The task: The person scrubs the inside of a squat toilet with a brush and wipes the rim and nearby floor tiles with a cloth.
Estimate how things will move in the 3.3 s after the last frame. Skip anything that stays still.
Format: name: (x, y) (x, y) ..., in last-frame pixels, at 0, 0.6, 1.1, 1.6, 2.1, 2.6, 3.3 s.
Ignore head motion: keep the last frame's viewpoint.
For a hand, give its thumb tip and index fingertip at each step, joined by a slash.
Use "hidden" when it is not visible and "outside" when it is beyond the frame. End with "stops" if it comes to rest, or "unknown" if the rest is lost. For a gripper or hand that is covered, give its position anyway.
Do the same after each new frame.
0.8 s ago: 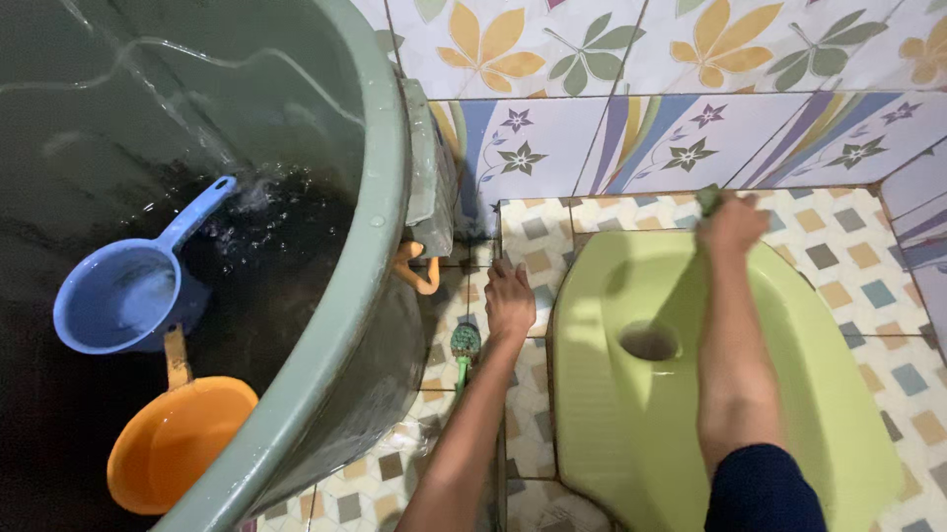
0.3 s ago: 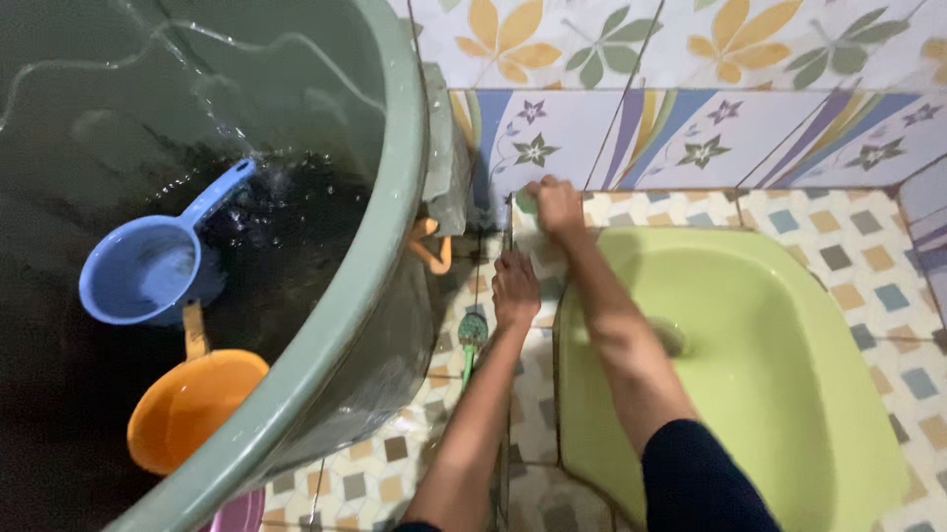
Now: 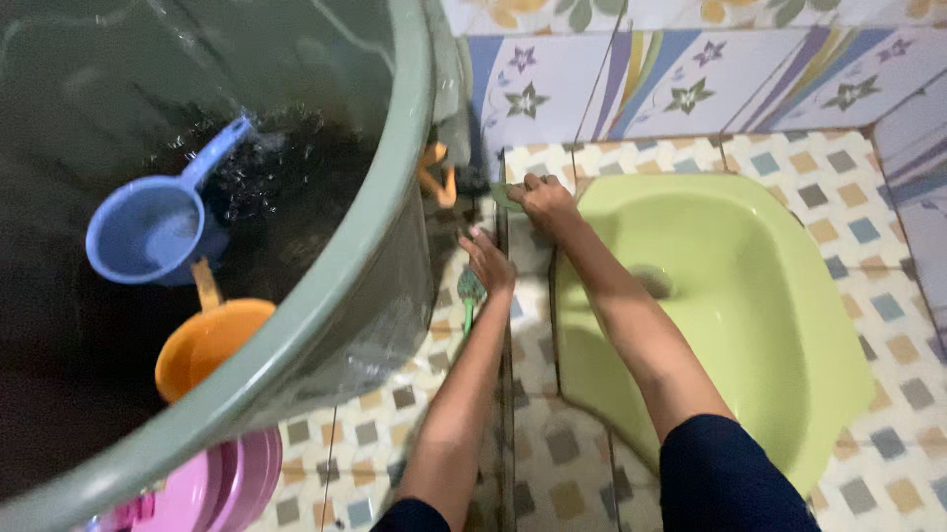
green scouring cloth: (506, 195) (506, 328) (517, 384) (538, 207) (600, 174) (566, 221) (554, 188)
left hand: (478, 227)/(462, 227) (461, 265)/(468, 261) (479, 277)/(488, 279) (512, 266)/(496, 256) (557, 265)/(523, 246) (558, 263)/(531, 237) (565, 252)/(549, 222)
right hand: (534, 207)/(513, 197) (526, 343)/(505, 320) (554, 391)/(529, 365) (559, 223)/(554, 212) (610, 186)/(613, 179) (589, 236)/(585, 226) (578, 202)/(560, 189)

